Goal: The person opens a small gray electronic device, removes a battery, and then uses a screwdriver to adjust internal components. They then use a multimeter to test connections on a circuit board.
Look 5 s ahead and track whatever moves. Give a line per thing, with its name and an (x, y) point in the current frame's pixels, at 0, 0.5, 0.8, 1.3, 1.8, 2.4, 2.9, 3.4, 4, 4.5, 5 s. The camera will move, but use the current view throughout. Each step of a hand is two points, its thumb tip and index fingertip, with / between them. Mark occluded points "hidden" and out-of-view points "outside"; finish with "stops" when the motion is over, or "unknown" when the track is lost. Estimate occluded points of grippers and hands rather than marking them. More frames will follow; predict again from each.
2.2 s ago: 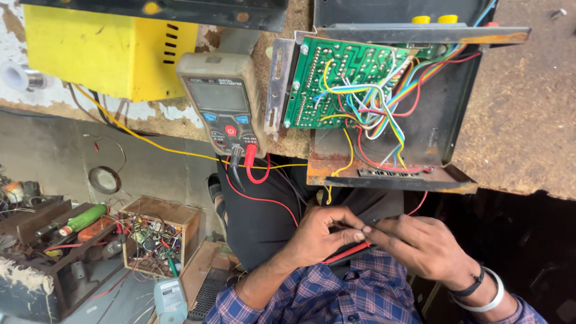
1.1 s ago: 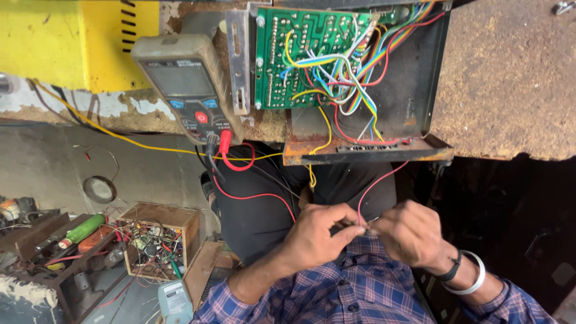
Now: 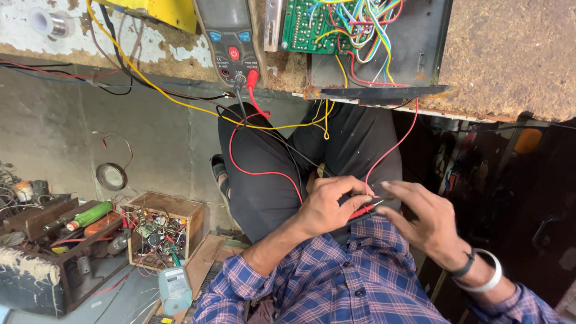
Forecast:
orange plug with gray cord: hidden hidden hidden hidden hidden hidden hidden hidden hidden (223, 219) (338, 171)
thin red wire: (396, 147) (396, 142) (396, 142) (401, 142) (406, 138) (406, 138) (406, 138) (412, 133) (417, 129) (413, 127) (413, 127)
thin brown wire: (304, 157) (304, 156) (308, 158) (316, 162) (344, 178) (344, 178) (344, 178) (339, 184) (338, 185) (352, 181) (352, 181)
left hand: (369, 200)/(369, 193) (366, 196)/(365, 191) (368, 198)/(368, 191) (374, 198)/(371, 192) (334, 176)/(332, 159) (330, 162)/(330, 149) (325, 221)/(331, 200) (280, 152)/(272, 139) (224, 95)/(215, 86) (190, 192)/(219, 192) (320, 167)/(330, 153)
right hand: (380, 206)/(386, 193) (381, 198)/(376, 196) (375, 198)/(383, 193) (384, 192)/(382, 192) (413, 196)/(414, 187) (392, 201)/(394, 180) (365, 230)/(362, 215) (397, 193)/(399, 180) (398, 179)/(400, 172) (372, 202)/(376, 185) (362, 162)/(349, 148)

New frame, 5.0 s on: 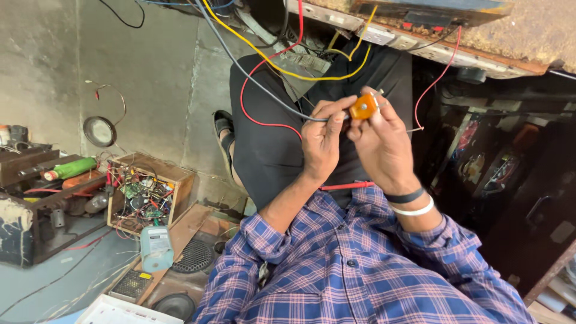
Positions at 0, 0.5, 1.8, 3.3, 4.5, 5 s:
red multimeter probe: (347, 186) (347, 186) (344, 160) (265, 99) (269, 99) (271, 106)
black multimeter probe: hidden hidden (368, 149) hidden outside outside
orange plug with gray cord: (364, 107) (369, 64) (379, 50) stops
left hand: (340, 111)/(351, 99) (356, 114)/(345, 89) (345, 167)/(343, 161) (262, 125)/(267, 87) (266, 125)/(272, 91) (272, 124)/(281, 90)
right hand: (382, 112)/(369, 99) (374, 62)/(358, 65) (380, 182)/(379, 152) unknown

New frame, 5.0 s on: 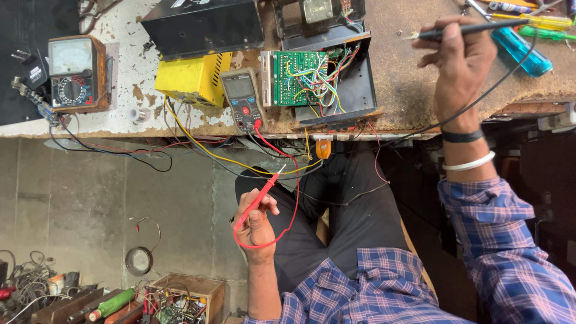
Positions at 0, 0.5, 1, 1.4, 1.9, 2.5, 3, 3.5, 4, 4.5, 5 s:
red multimeter probe: (258, 199) (257, 196) (208, 148) (274, 173) (277, 175) (279, 175) (278, 175) (277, 173) (263, 141) (265, 134) (268, 127)
black multimeter probe: (468, 30) (452, 24) (436, 19) (423, 15) (382, 32) (376, 35) (371, 37) (373, 36) (436, 30) (351, 112) (337, 110)
left hand: (255, 216)/(257, 189) (252, 210)/(254, 184) (190, 171)/(200, 147) (257, 179)/(272, 167) (269, 181)/(279, 169) (270, 181)/(280, 169) (270, 181)/(281, 169) (278, 176)/(280, 164) (267, 141)/(265, 127) (271, 131)/(267, 118) (274, 125)/(270, 112)
right hand: (452, 19)/(439, 22) (416, 14)/(410, 13) (403, 26)/(397, 27) (403, 22)/(399, 17) (383, 35)/(384, 34) (387, 32)/(382, 42) (383, 35)/(375, 29) (379, 32)/(371, 27) (399, 27)/(396, 37) (336, 105)/(330, 100) (328, 106)/(319, 101)

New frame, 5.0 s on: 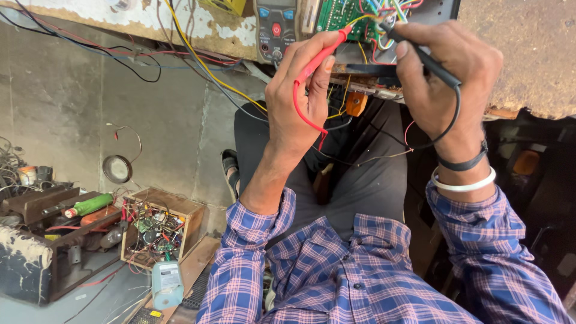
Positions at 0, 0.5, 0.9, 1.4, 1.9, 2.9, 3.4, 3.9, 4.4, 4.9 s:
red multimeter probe: (321, 56) (323, 53) (322, 50) (320, 50) (308, 69) (309, 68) (320, 65) (315, 62) stops
black multimeter probe: (422, 56) (440, 60) (425, 60) (460, 60) (458, 54) (435, 75) (424, 85) (430, 73) (452, 76) (443, 68)
left hand: (330, 55)/(331, 34) (332, 51)/(331, 34) (331, 49)/(332, 33) (329, 49)/(330, 32) (315, 67)/(318, 54) (316, 64)/(319, 50) (329, 62)/(329, 45) (324, 62)/(324, 42) stops
right hand: (411, 47)/(403, 36) (430, 55)/(411, 37) (416, 53)/(404, 41) (438, 53)/(415, 45) (438, 44)/(425, 38) (566, 71)/(546, 40) (415, 76)/(406, 63) (418, 57)/(407, 45) (442, 64)/(424, 50) (437, 58)/(419, 45)

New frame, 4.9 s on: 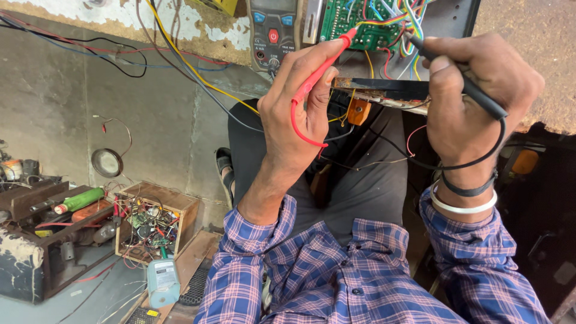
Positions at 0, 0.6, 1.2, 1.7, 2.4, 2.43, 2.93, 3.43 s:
red multimeter probe: (321, 68) (319, 68) (315, 68) (296, 91) (306, 92) (306, 92) (309, 91) (313, 94)
black multimeter probe: (459, 78) (476, 74) (483, 90) (456, 100) (416, 87) (416, 87) (410, 84) (431, 86)
left hand: (332, 67)/(332, 49) (326, 67)/(330, 49) (323, 67)/(325, 49) (303, 89)/(307, 72) (316, 90)/(315, 74) (316, 89)/(315, 74) (320, 91)/(316, 71) (324, 91)/(319, 74)
right hand: (453, 68)/(434, 52) (467, 55)/(452, 49) (475, 62)/(450, 61) (443, 84)/(424, 73) (399, 75)/(391, 63) (399, 75)/(390, 63) (396, 71)/(382, 61) (402, 74)/(388, 63)

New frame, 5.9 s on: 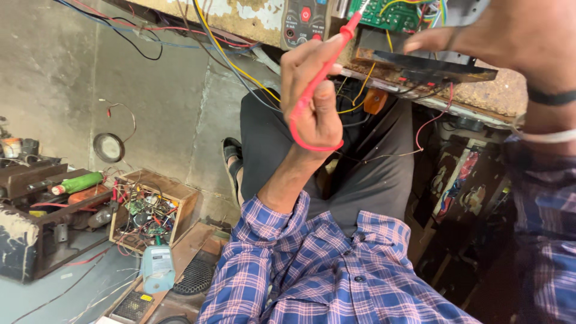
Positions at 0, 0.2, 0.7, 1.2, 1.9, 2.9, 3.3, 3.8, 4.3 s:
red multimeter probe: (325, 70) (311, 54) (302, 44) (330, 47) (347, 53) (349, 51) (354, 53) (372, 53) (385, 57)
black multimeter probe: hidden hidden hidden (504, 92) (453, 43) (456, 40) (559, 50) (539, 63) (538, 64)
left hand: (328, 76)/(332, 39) (305, 69)/(310, 38) (299, 55)/(300, 26) (333, 50)/(338, 30) (357, 49)/(361, 28) (362, 47)/(366, 25) (369, 46)/(374, 26) (393, 44)/(397, 27) (402, 51)/(410, 27)

